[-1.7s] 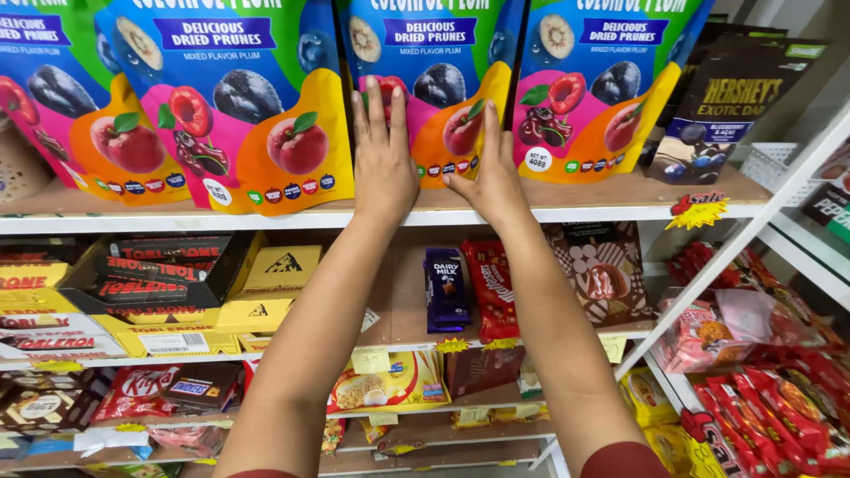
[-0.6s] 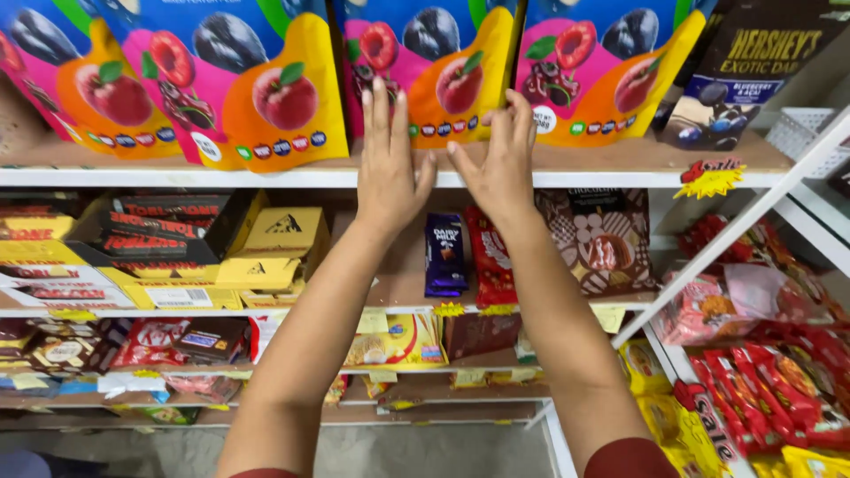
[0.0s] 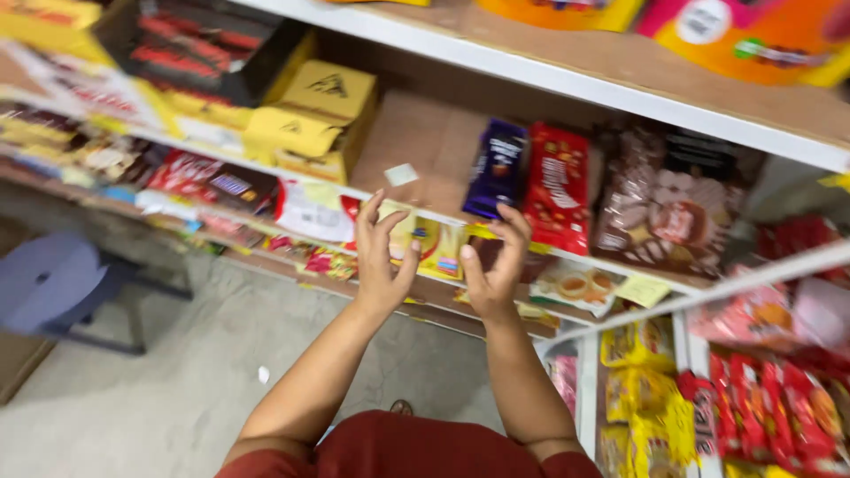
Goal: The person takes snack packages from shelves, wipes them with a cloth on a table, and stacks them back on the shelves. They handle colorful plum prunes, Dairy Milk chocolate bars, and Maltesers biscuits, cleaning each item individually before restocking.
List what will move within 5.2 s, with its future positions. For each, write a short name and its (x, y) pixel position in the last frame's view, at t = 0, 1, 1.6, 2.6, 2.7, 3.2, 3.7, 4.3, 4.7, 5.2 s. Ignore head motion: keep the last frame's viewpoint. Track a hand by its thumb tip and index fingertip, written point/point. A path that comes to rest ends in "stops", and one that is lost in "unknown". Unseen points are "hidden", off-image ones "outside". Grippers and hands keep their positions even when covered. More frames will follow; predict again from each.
left hand: (415, 241)/(403, 212) outside outside unknown
right hand: (468, 248)/(493, 225) outside outside unknown

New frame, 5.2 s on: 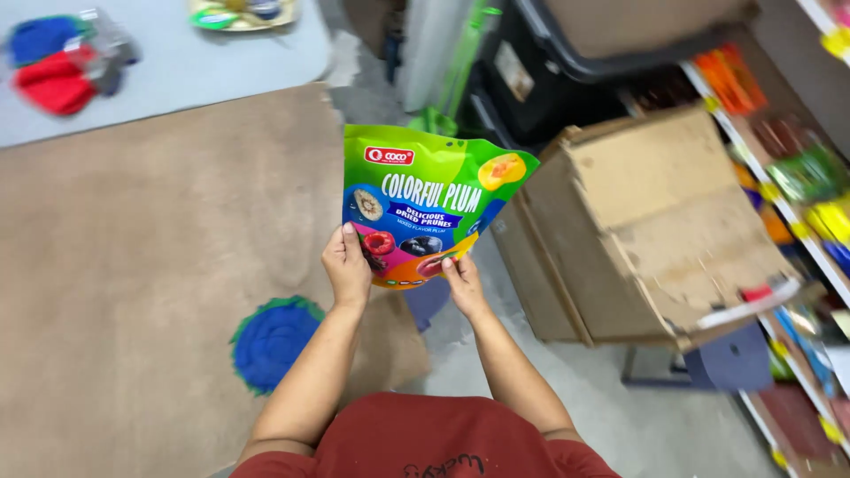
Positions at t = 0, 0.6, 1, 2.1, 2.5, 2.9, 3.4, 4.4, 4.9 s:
Colorful Plum prune pouch: (425, 206) (760, 365) outside outside outside outside outside outside hidden
left hand: (348, 224)/(366, 234) (740, 351)/(737, 355) outside outside outside outside outside outside outside
right hand: (444, 258)/(434, 256) (728, 434)/(746, 424) outside outside outside outside outside outside unknown

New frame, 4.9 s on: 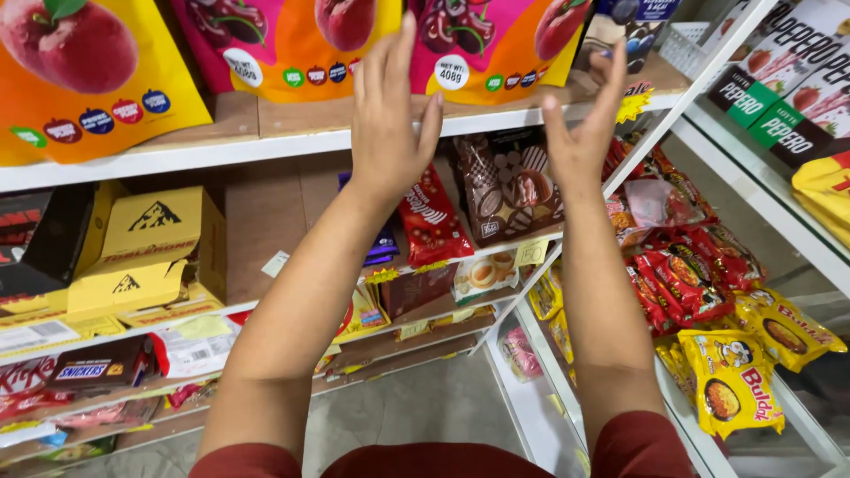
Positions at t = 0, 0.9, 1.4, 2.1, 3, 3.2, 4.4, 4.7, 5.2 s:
stack of purple Dairy Milk bars: (379, 242) (380, 69) (377, 68) (370, 83) (291, 259) (269, 355) outside outside outside
left hand: (435, 97)/(403, 29) (363, 73)/(365, 84) (369, 62)/(378, 80) (363, 73)/(378, 93) (267, 260)/(250, 254) (240, 368)/(205, 365) outside outside outside
right hand: (545, 97)/(620, 50) (396, 57)/(400, 64) (385, 65)/(383, 78) (381, 69)/(381, 87) (295, 231)/(286, 255) (260, 328)/(254, 350) outside outside outside

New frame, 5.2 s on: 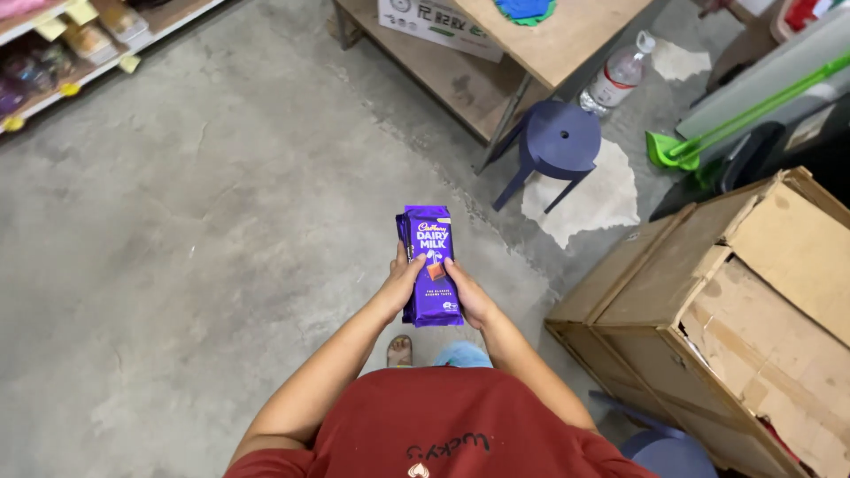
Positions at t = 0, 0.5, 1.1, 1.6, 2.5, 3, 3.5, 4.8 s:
stack of purple Dairy Milk bars: (430, 266) (450, 121) outside outside outside outside hidden hidden
blue and green cloth: (525, 8) (525, 8) (525, 8) (525, 8) (508, 8) (539, 32) (546, 159) (460, 425)
left hand: (422, 257)/(400, 239) (445, 121)/(423, 121) outside outside outside outside (564, 91)/(565, 100) (592, 443)/(596, 455)
right hand: (448, 261)/(430, 263) (465, 113)/(452, 118) outside outside outside outside (578, 107)/(586, 115) (493, 461)/(504, 449)

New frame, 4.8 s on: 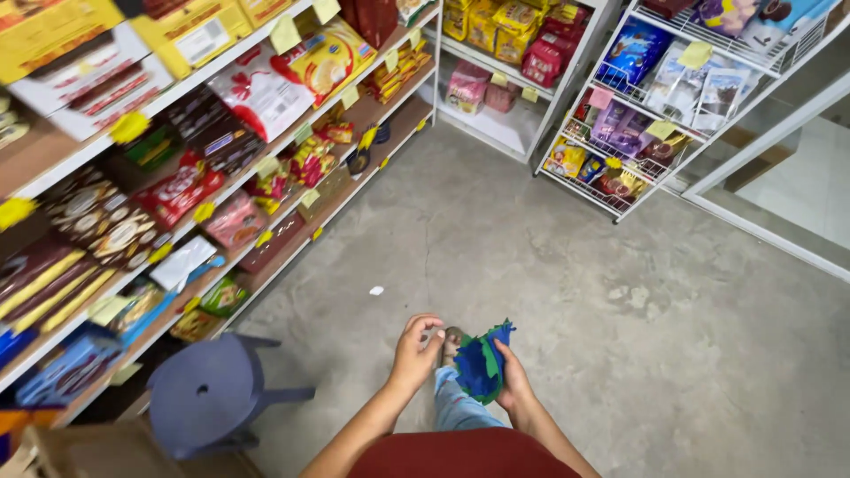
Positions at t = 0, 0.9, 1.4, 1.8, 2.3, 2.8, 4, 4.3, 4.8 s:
blue and green cloth: (482, 362) (493, 192) (498, 145) (502, 38) (449, 32) (453, 73) (440, 39) (455, 76) (463, 60)
left hand: (441, 334)/(440, 324) (448, 128)/(446, 125) (461, 67)/(457, 59) (469, 26)/(461, 17) (453, 23)/(442, 19) (452, 14)/(438, 14) (458, 14)/(436, 16) (462, 9)/(439, 8) (474, 5)/(455, 1)
right hand: (496, 338)/(478, 341) (512, 153)/(495, 154) (512, 111)/(497, 120) (511, 13)/(509, 4) (457, 26)/(453, 12) (471, 52)/(453, 47) (445, 34)/(432, 26) (473, 53)/(458, 54) (493, 33)/(474, 28)

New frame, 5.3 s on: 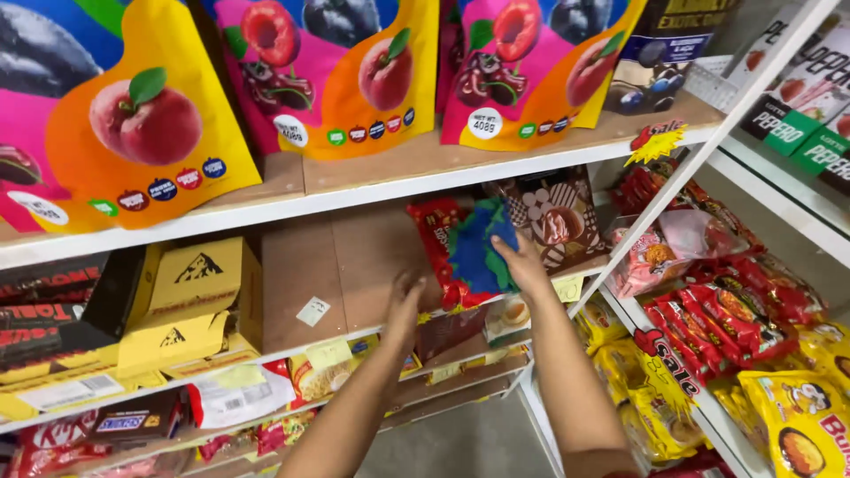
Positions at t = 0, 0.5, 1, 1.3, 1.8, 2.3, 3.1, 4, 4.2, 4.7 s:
blue and green cloth: (483, 247) (488, 262) (480, 247) (458, 216) (431, 222) (289, 404) outside outside outside hidden
stack of red Maltesers biscuit packs: (441, 248) (461, 256) (450, 239) (425, 202) (375, 228) outside outside outside hidden hidden
left hand: (421, 280)/(415, 268) (460, 258)/(474, 266) (452, 235)/(465, 247) (419, 211)/(432, 207) (373, 245)/(371, 228) outside outside outside unknown
right hand: (494, 236)/(492, 228) (498, 250)/(485, 257) (493, 235)/(474, 244) (480, 197)/(460, 204) (444, 198)/(422, 202) (286, 388)/(275, 406) outside outside unknown

